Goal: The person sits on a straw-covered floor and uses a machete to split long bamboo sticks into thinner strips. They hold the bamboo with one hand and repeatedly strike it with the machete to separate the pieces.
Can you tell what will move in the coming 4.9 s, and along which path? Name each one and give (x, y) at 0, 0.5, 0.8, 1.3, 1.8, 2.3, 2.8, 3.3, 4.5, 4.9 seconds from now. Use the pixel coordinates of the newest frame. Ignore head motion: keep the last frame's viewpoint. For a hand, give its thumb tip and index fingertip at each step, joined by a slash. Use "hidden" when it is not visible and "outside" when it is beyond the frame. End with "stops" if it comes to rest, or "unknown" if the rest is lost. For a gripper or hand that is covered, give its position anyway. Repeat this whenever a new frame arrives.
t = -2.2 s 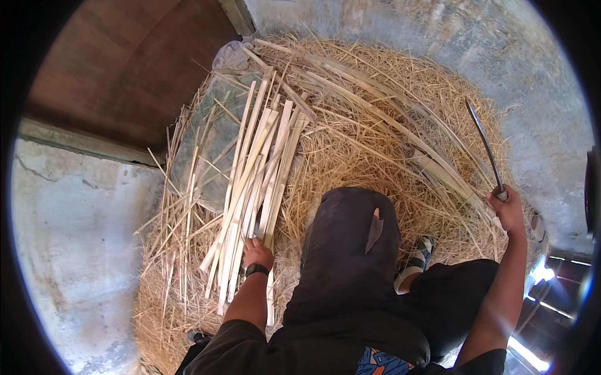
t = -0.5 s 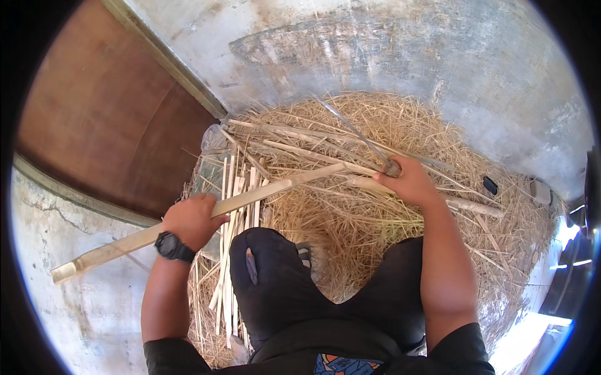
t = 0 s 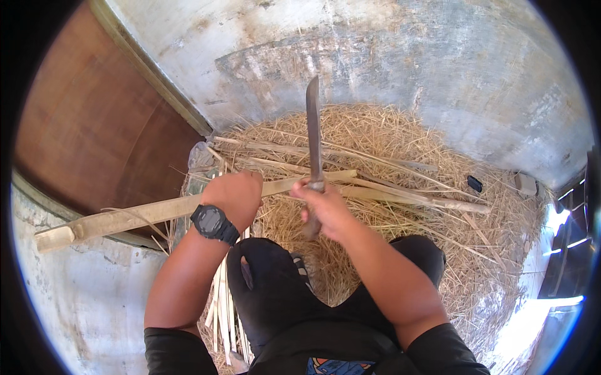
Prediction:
machete: (316, 155) (318, 159) (312, 157) (295, 166) (313, 165) (285, 165) (270, 175) (260, 193) (226, 214) (240, 207)
long flat bamboo strip: (214, 200) (228, 201) (227, 200) (222, 219) (186, 230) (156, 237) (202, 219) (215, 223) (208, 213) (209, 226)
left hand: (259, 203)/(247, 191) (262, 202)/(254, 189) (271, 204)/(266, 178) (143, 304)/(152, 260) (76, 296)/(69, 227) (53, 289)/(43, 212) (54, 256)/(74, 247) (65, 267)/(85, 255) (82, 254)/(109, 245) (94, 278)/(119, 262)
right hand: (297, 186)/(299, 184) (297, 187)/(294, 179) (292, 188)/(288, 181) (279, 197)/(277, 191) (301, 200)/(303, 187) (296, 211)/(307, 200) (283, 222)/(295, 215) (282, 230)/(292, 220) (274, 251)/(277, 235) (269, 244)/(275, 230)

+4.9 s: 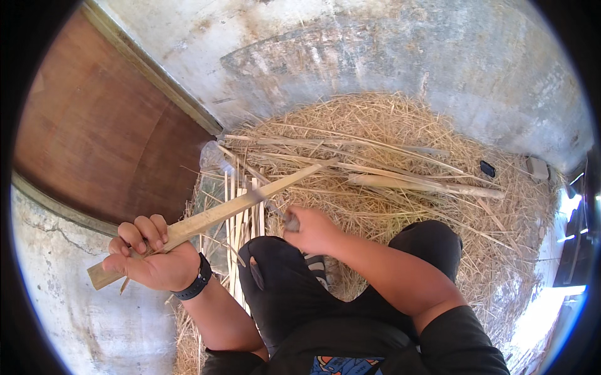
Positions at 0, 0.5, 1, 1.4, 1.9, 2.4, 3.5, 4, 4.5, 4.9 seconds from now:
machete: (255, 196) (239, 207) (292, 179) (255, 197) (275, 179) (245, 196) (267, 179) (268, 181) (309, 181) (309, 177)
long flat bamboo strip: (224, 211) (224, 210) (228, 204) (218, 224) (230, 211) (227, 210) (235, 210) (232, 206) (235, 204) (241, 205)
left hand: (104, 267)/(130, 250) (106, 258)/(130, 250) (107, 238)/(132, 247) (83, 321)/(95, 309) (119, 285)/(124, 271) (126, 263)/(132, 261) (128, 264)/(138, 267) (120, 246)/(134, 256) (120, 240)/(136, 251) (122, 246)/(140, 258)
right hand: (286, 233)/(292, 219) (290, 238)/(290, 223) (298, 225)/(303, 215) (298, 236)/(307, 219) (296, 225)/(303, 214) (291, 227)/(293, 214) (303, 220)/(307, 212) (293, 223)/(298, 213) (300, 219)/(304, 216) (308, 214)/(313, 209)

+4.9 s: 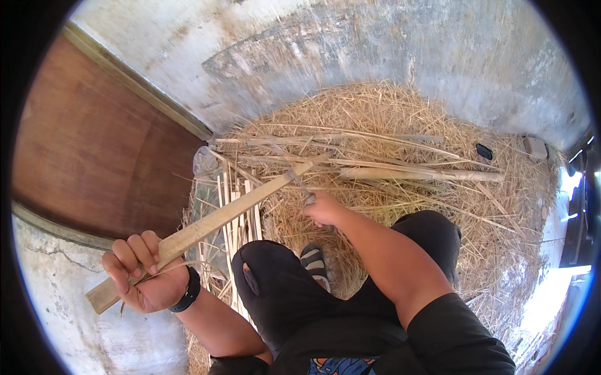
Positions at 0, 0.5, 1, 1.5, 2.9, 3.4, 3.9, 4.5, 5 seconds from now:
machete: (295, 178) (284, 186) (260, 186) (221, 211) (248, 194) (224, 207) (250, 198) (240, 197) (218, 221)
long flat bamboo strip: (219, 217) (218, 217) (218, 222) (211, 228) (209, 209) (211, 219) (220, 221) (217, 221) (214, 221)
left hand: (111, 271)/(130, 280) (108, 270)/(127, 278) (112, 279)/(132, 288) (113, 279)/(132, 288) (104, 252)/(120, 262) (107, 266)/(127, 276) (112, 273)/(134, 284) unknown
right hand: (297, 216)/(302, 210) (287, 223)/(292, 217) (285, 223)/(288, 214) (271, 241)/(271, 222) (286, 225)/(294, 207) (276, 238)/(276, 223) (277, 233)/(279, 218) (271, 232)/(276, 217) (274, 245)/(275, 228)

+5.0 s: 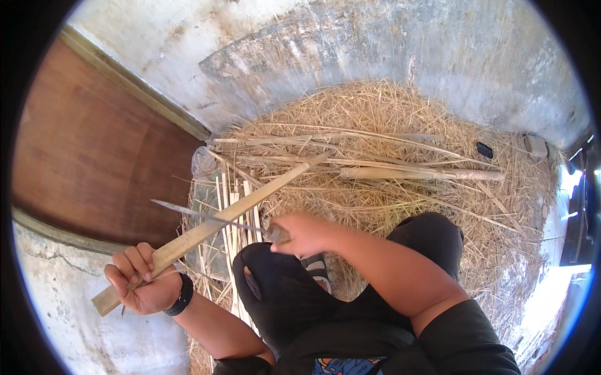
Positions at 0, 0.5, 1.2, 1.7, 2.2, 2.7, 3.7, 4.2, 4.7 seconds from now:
machete: (222, 220) (259, 179) (236, 204) (280, 176) (264, 178) (221, 197) (278, 165) (258, 185) (228, 198)
long flat bamboo strip: (218, 221) (224, 218) (230, 221) (227, 219) (222, 205) (215, 202) (227, 210) (226, 211) (230, 222)
left hand: (112, 274)/(130, 284) (111, 273)/(131, 281) (117, 286)/(135, 293) (113, 276)/(132, 284) (97, 249)/(117, 260) (93, 240)/(116, 256) (104, 260)/(126, 271) (104, 265)/(126, 275) (117, 286)/(134, 290)
right hand: (278, 245)/(280, 228) (289, 221)/(293, 207) (282, 232)/(281, 215) (292, 214)/(295, 204) (286, 219)/(288, 206) (272, 235)/(274, 221) (291, 216)/(291, 204) (281, 228)/(281, 217) (289, 223)/(280, 203)

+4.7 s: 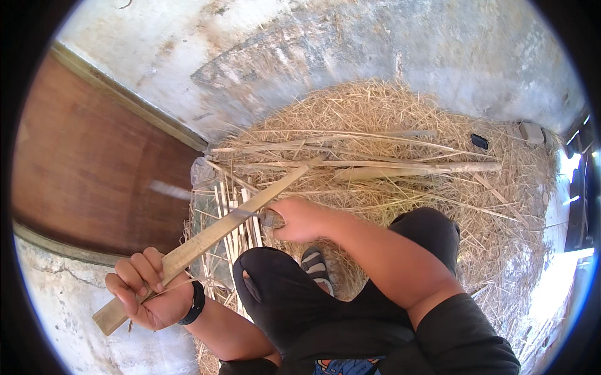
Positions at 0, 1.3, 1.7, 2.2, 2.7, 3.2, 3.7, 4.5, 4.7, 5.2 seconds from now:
machete: (222, 207) (211, 216) (214, 213) (251, 186) (250, 185) (215, 216) (229, 200) (262, 184) (230, 203) (256, 185)
long flat bamboo strip: (221, 229) (225, 231) (224, 233) (229, 227) (220, 224) (219, 224) (220, 227) (191, 239) (186, 242) (197, 238)
left hand: (120, 291)/(136, 295) (126, 303)/(141, 306) (124, 302)/(141, 307) (120, 290)/(138, 298) (114, 281)/(131, 288) (113, 281)/(130, 289) (118, 287)/(136, 296) (117, 283)/(130, 283) (117, 286)/(127, 283) (84, 320)/(101, 325)
right hand: (282, 228)/(272, 209) (276, 243)/(271, 229) (276, 234)/(270, 215) (280, 229)/(280, 212) (275, 233)/(277, 216) (273, 242)/(270, 225) (280, 238)/(277, 222) (287, 228)/(291, 218) (281, 238)/(285, 228) (276, 229)/(281, 223)

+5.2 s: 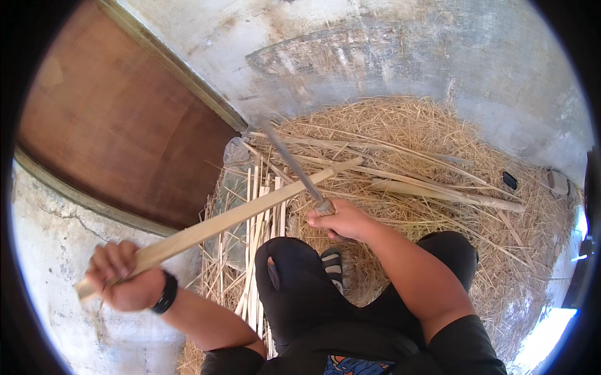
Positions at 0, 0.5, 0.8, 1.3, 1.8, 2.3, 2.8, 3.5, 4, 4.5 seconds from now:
machete: (302, 175) (373, 122) (401, 104) (342, 100) (325, 140) (342, 170) (342, 183) (383, 127) (381, 122) (379, 118)
long flat bamboo strip: (237, 215) (280, 200) (348, 167) (360, 161) (342, 169) (339, 182) (338, 187) (345, 196) (347, 207) (345, 197)
left hand: (91, 273)/(110, 282) (101, 300)/(108, 293) (200, 274)/(225, 273) (266, 292)/(238, 266) (273, 311)/(272, 317) (268, 316)/(268, 326) (273, 316)/(269, 325) stops
right hand: (313, 222)/(317, 217) (340, 176)/(341, 167) (367, 153)/(369, 149) (345, 177)/(349, 172) (364, 182)/(367, 163) (391, 185)/(389, 174) (382, 195)/(389, 182) (398, 171)/(402, 163) stops

